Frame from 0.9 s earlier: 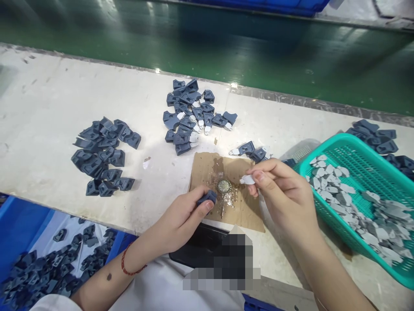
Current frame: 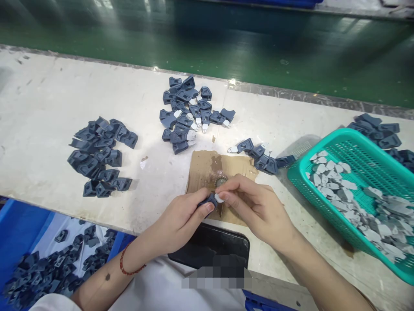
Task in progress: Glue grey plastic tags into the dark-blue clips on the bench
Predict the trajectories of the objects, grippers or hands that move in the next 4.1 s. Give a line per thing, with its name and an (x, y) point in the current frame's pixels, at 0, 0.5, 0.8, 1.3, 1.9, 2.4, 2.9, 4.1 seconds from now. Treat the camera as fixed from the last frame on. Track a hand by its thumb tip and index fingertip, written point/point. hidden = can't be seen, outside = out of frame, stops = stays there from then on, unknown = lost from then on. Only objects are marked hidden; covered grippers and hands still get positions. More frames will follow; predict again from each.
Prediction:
dark-blue plastic clip: (210, 201) (209, 205) (210, 213) (210, 217) (211, 208) (211, 208) (187, 174) (163, 147)
grey plastic tag: (219, 198) (218, 193) (216, 198) (215, 200) (219, 198) (218, 200) (196, 163) (174, 140)
left hand: (213, 201)/(207, 216) (212, 196)/(210, 217) (212, 198)/(205, 220) (211, 199)/(204, 223) (227, 217)/(204, 219) (226, 217)/(203, 221) (198, 177)/(195, 176) (126, 165)/(126, 152)
right hand: (220, 191)/(219, 200) (216, 202)/(209, 189) (199, 214)/(201, 184) (207, 212)/(205, 198) (214, 204)/(209, 190) (216, 206)/(212, 202) (280, 180)/(272, 170) (324, 156)/(331, 139)

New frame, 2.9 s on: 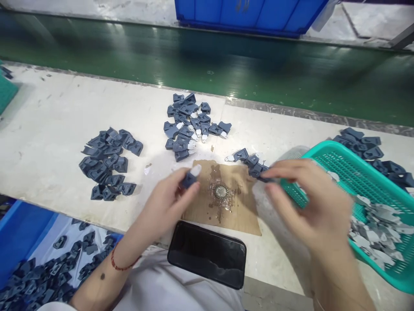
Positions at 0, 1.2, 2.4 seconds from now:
dark-blue plastic clip: (188, 180) (167, 155) (167, 155)
grey plastic tag: (196, 170) (177, 148) (177, 148)
dark-blue plastic clip: hidden (122, 173) (196, 200)
grey plastic tag: hidden (314, 161) (236, 182)
left hand: (198, 182)/(195, 182) (132, 171)/(133, 159) (202, 199)/(204, 189)
right hand: (269, 185)/(263, 177) (306, 165)/(313, 151) (234, 182)/(234, 180)

